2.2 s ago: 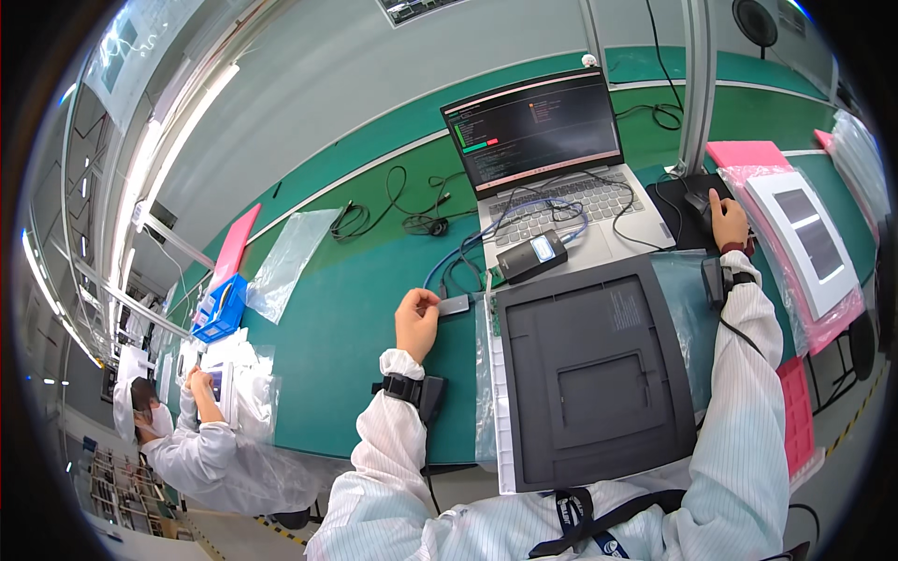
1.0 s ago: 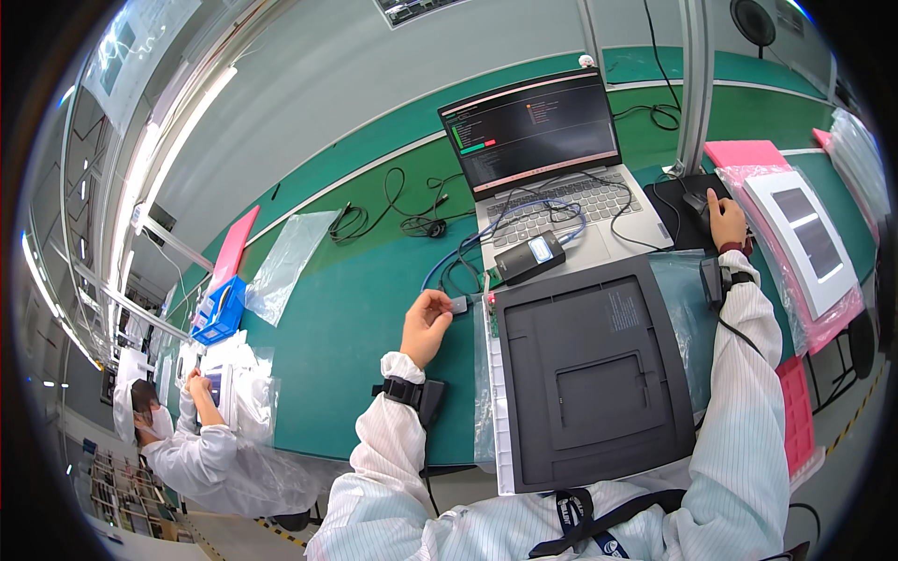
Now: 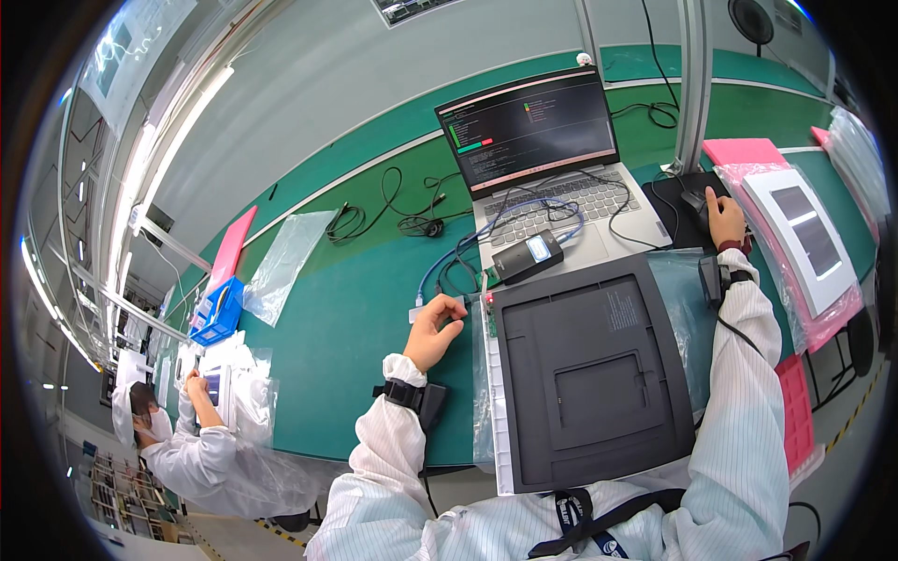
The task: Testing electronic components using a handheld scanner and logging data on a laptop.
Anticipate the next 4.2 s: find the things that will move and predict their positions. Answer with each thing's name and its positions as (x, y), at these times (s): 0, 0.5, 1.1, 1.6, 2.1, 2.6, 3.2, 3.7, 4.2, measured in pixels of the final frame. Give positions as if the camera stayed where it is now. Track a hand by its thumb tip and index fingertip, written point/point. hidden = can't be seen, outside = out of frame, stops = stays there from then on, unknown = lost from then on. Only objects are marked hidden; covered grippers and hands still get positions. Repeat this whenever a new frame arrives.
left hand: (461, 327)/(461, 316) (452, 318)/(453, 310) (451, 310)/(452, 309) (432, 299)/(436, 302) (419, 298)/(425, 301) (427, 300)/(432, 304) (419, 296)/(425, 301) (426, 300)/(432, 303) (436, 300)/(440, 304)

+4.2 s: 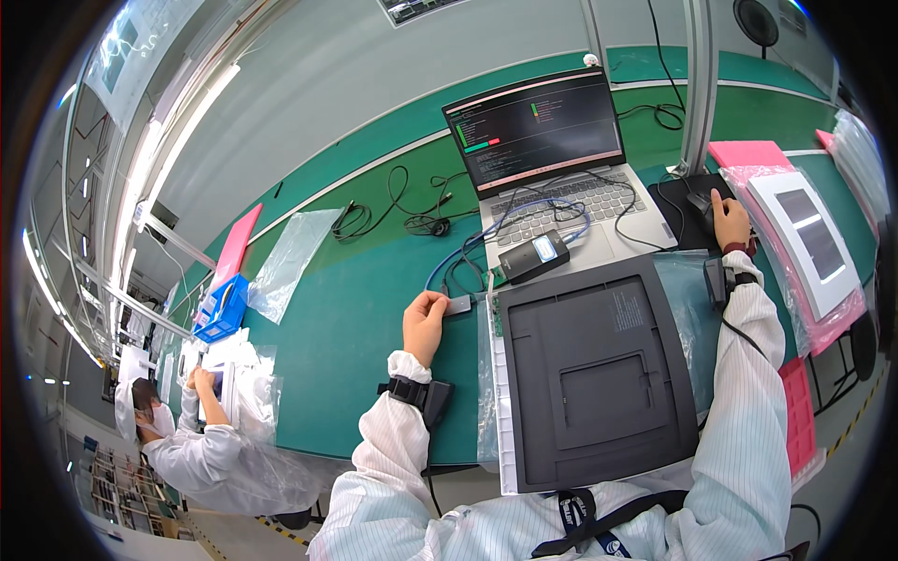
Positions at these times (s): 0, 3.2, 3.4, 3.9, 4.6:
left hand: (442, 299)/(446, 303) (426, 301)/(428, 292) (419, 298)/(423, 293) (412, 297)/(420, 291) (414, 292)/(426, 287)

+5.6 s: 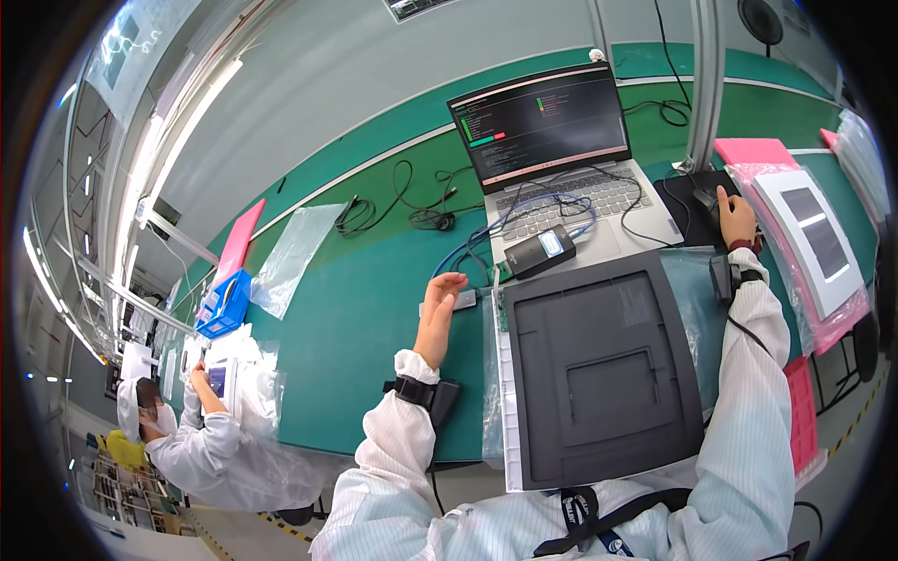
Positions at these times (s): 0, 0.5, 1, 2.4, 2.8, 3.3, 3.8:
left hand: (450, 294)/(458, 275) (464, 301)/(468, 276) (451, 291)/(460, 276) (417, 287)/(430, 282) (407, 287)/(419, 284) (420, 285)/(436, 283) (423, 284)/(440, 281)

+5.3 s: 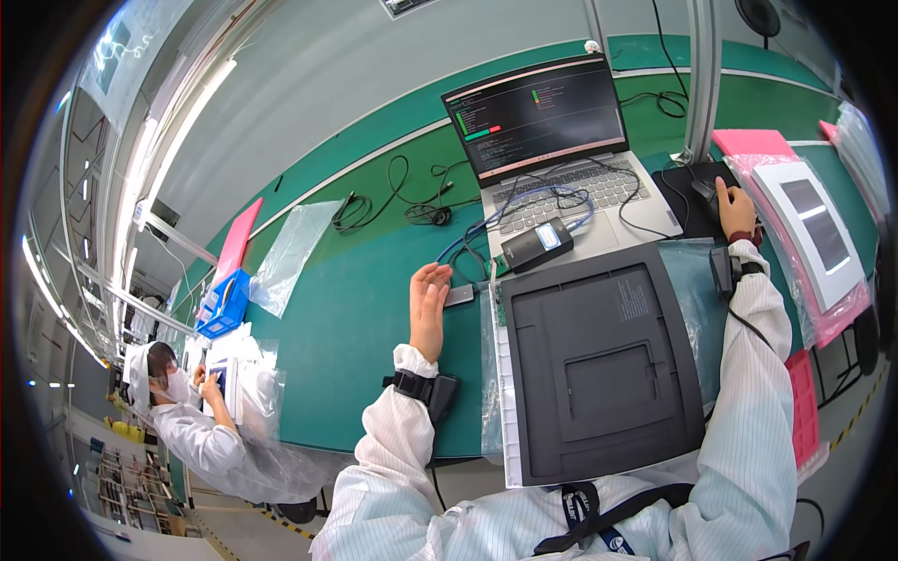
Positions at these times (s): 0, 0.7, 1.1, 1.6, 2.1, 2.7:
left hand: (433, 284)/(436, 265) (418, 280)/(423, 273) (413, 281)/(418, 277) (435, 282)/(440, 270) (456, 288)/(462, 278) (453, 286)/(460, 270)

